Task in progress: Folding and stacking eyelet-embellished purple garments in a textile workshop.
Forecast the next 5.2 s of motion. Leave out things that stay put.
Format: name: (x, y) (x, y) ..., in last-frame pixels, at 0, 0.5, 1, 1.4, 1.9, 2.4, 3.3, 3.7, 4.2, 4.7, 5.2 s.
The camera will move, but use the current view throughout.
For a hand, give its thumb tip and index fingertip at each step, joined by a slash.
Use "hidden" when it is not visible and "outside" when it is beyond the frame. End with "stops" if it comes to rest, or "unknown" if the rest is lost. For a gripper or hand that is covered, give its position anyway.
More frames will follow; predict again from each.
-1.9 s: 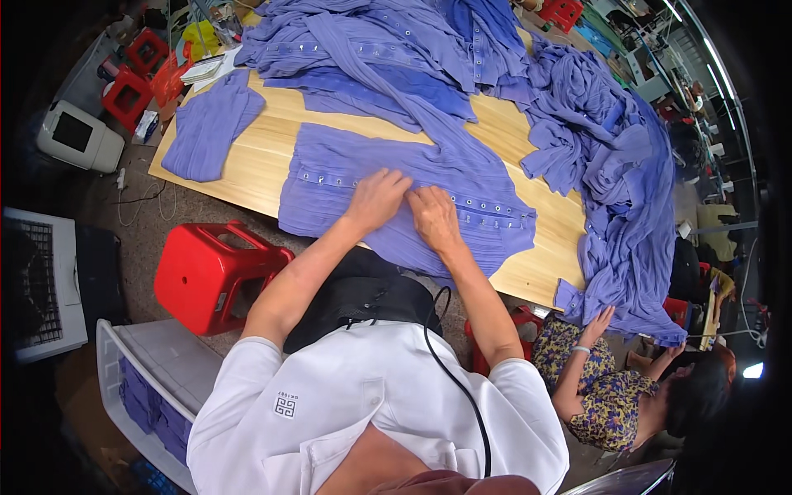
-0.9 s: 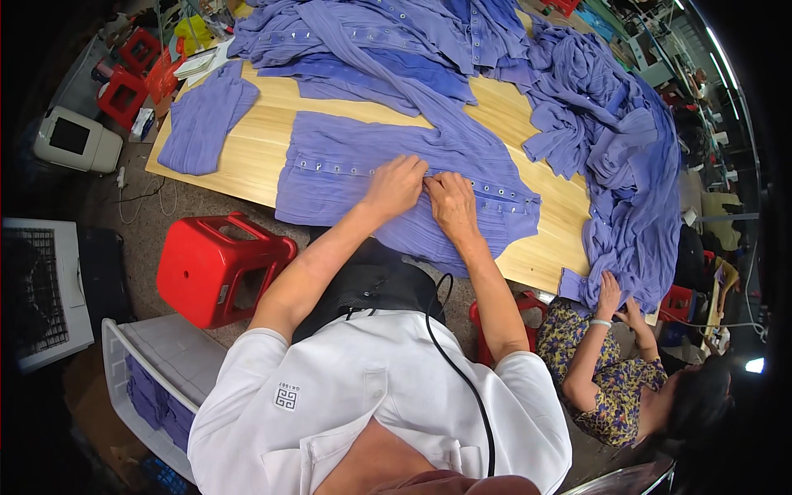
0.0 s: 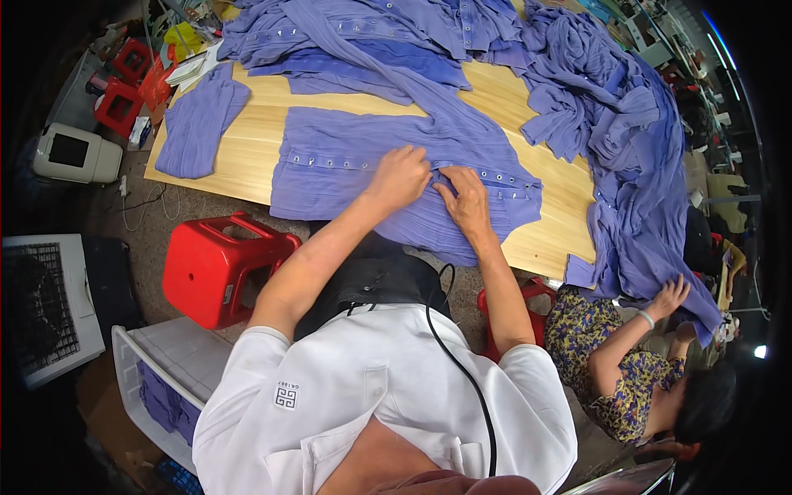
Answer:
purple ribbed top with eyelets: (403, 176) (406, 177) (404, 169) (407, 174) (413, 178) (410, 176) (414, 176) (423, 177) (426, 177) (422, 179) (418, 176)
left hand: (427, 175)/(426, 167) (430, 178)/(432, 175) (434, 180)/(439, 168) (438, 187)/(436, 177) (442, 180)/(446, 174) (445, 174)/(449, 171) (455, 192)/(454, 183) (458, 180)/(462, 172) (461, 178)/(468, 171) (461, 184)/(466, 182) (460, 180)/(463, 179)
right hand: (438, 185)/(440, 175) (441, 181)/(446, 182) (444, 177)/(445, 178) (455, 189)/(455, 182) (461, 191)/(457, 183) (456, 181)/(459, 179) (465, 198)/(469, 186) (470, 191)/(468, 183) (474, 189)/(474, 185) stops

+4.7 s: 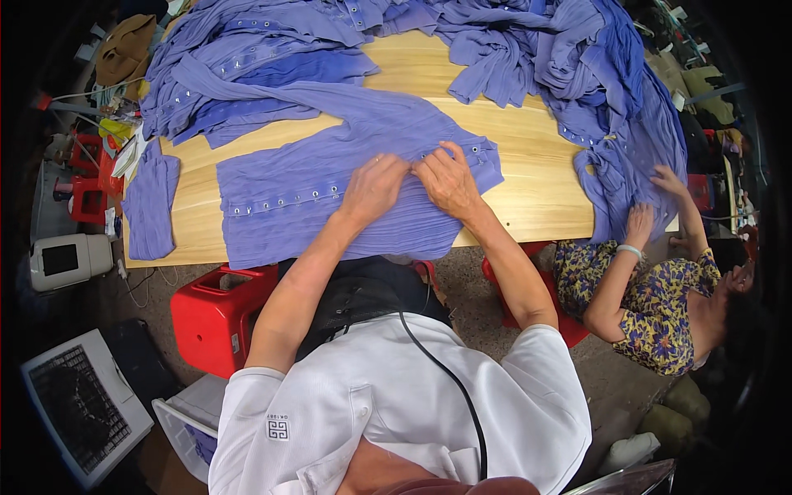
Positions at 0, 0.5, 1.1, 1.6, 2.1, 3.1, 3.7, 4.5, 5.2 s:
left hand: (401, 173)/(405, 169) (400, 167)/(403, 166) (417, 179)/(412, 167) (423, 163)/(424, 159) (426, 168)/(426, 164) (428, 185)/(432, 178) (439, 166)/(436, 163) (420, 160)/(425, 158) (432, 183)/(435, 170)
right hand: (419, 175)/(418, 169) (417, 173)/(418, 169) (432, 182)/(430, 167) (439, 173)/(433, 167) (437, 171)/(440, 172) (445, 181)/(446, 180) (452, 176)/(449, 168) (434, 167)/(440, 164) (455, 186)/(458, 177)

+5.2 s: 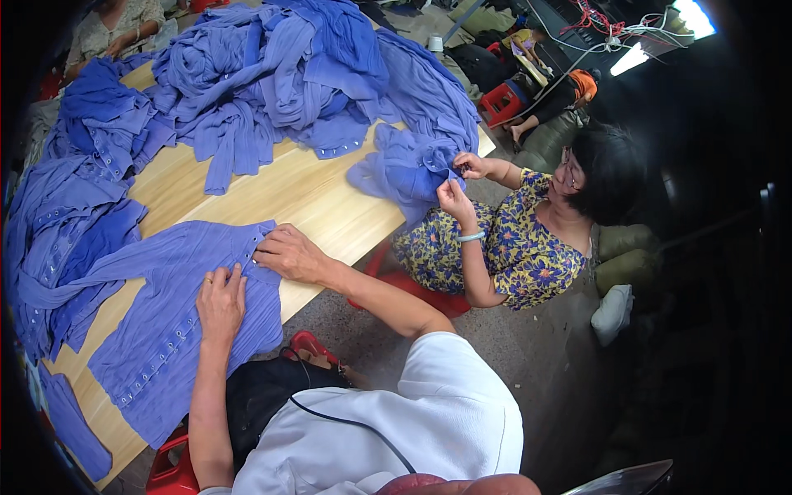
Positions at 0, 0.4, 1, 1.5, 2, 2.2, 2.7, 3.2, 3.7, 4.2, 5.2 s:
left hand: (242, 281)/(237, 267) (252, 256)/(248, 249) (251, 254)/(248, 249) (251, 253)/(250, 249) (252, 254)/(250, 249) (253, 253)/(251, 249) (252, 254)/(250, 251) (250, 257)/(249, 255) (262, 260)/(258, 246) (270, 242)/(266, 238) (270, 244)/(269, 239)
right hand: (261, 270)/(257, 261) (277, 260)/(267, 252) (272, 261)/(261, 252) (267, 250)/(262, 249) (264, 250)/(263, 247) (264, 249)/(262, 246) (264, 250)/(264, 247) (263, 246)/(262, 245) (272, 249)/(267, 242) (285, 248)/(275, 240) (280, 243)/(279, 239)

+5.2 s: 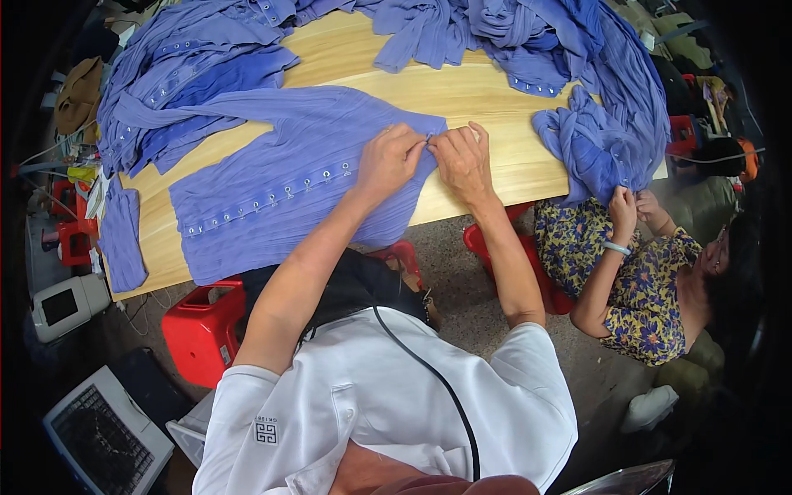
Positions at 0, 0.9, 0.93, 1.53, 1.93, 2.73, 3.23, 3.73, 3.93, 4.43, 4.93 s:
purple ribbed top with eyelets: (314, 177) (312, 179) (311, 179) (300, 187) (304, 162) (311, 153) (287, 181) (270, 181) (275, 177) (278, 179) (267, 183)
left hand: (421, 145)/(423, 139) (433, 165)/(434, 146) (433, 169)/(434, 146) (258, 211)/(228, 181) (256, 188)/(219, 159) unknown
right hand: (433, 149)/(434, 145) (451, 163)/(443, 150) (452, 162)/(444, 150) (383, 154)/(396, 106) (390, 142)/(400, 95) (364, 247)/(369, 226) (396, 258)/(382, 245) (342, 221)/(336, 205) (361, 197)/(359, 173) (389, 166)/(382, 152) (375, 178)/(350, 157)

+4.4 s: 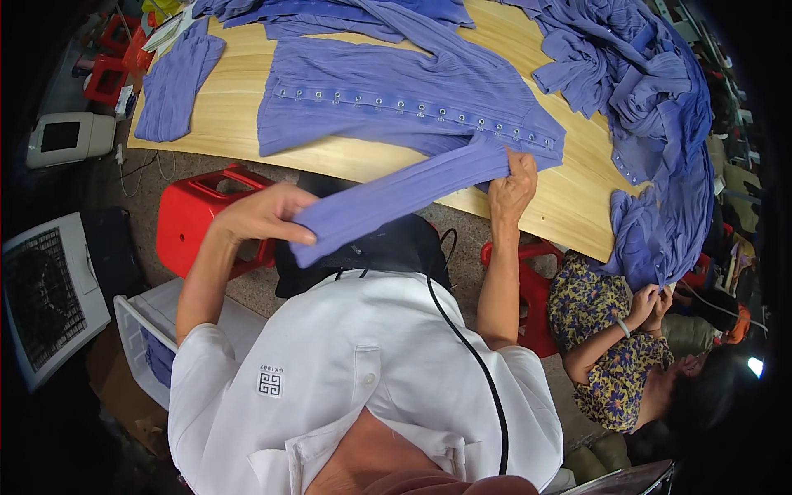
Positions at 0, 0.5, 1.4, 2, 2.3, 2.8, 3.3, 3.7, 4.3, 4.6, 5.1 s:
left hand: (308, 245)/(329, 225) (302, 142)/(310, 128) (277, 159)/(267, 158) (305, 98)/(309, 96) (292, 118)/(283, 104) (326, 146)/(331, 101) (322, 148)/(326, 98) (360, 141)/(372, 97) outside outside (286, 99)/(295, 93)
right hand: (497, 161)/(498, 146) (484, 164)/(477, 135) (509, 147)/(501, 133) (519, 142)/(521, 133) (525, 145)/(529, 133) (512, 137)/(514, 129) (514, 157)/(510, 138) (465, 138)/(478, 107) (485, 69)/(493, 58) (503, 70)/(512, 65) (527, 104)/(519, 90)

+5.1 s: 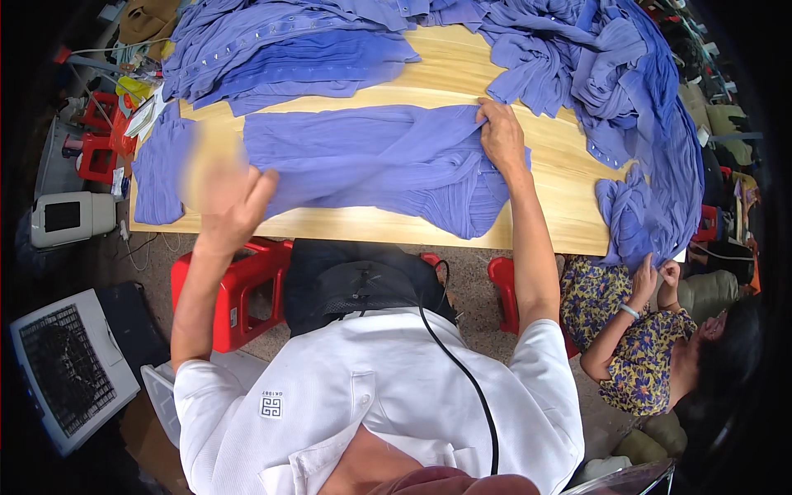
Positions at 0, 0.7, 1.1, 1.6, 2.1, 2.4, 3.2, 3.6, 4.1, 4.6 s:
purple ribbed top with eyelets: (384, 161) (389, 165) (377, 163) (371, 166) (377, 164) (378, 159) (420, 162) (452, 165) (442, 163) (420, 166)
left hand: (262, 177)/(268, 171) (283, 141)/(294, 118) (247, 148)/(252, 141) (243, 153)/(251, 149) (268, 154)/(239, 150) (276, 158)/(254, 161) (402, 165)/(400, 122) (437, 183)/(436, 140) (360, 160)/(343, 142) (403, 172)/(390, 158)
right hand: (493, 123)/(481, 112) (425, 142)/(429, 133) (486, 115)/(471, 119) (476, 131)/(493, 131) (445, 178)/(443, 151) (414, 173)/(422, 135) (442, 129)/(400, 115) (528, 154)/(499, 125) (426, 149)/(446, 121) (399, 164)/(407, 136)

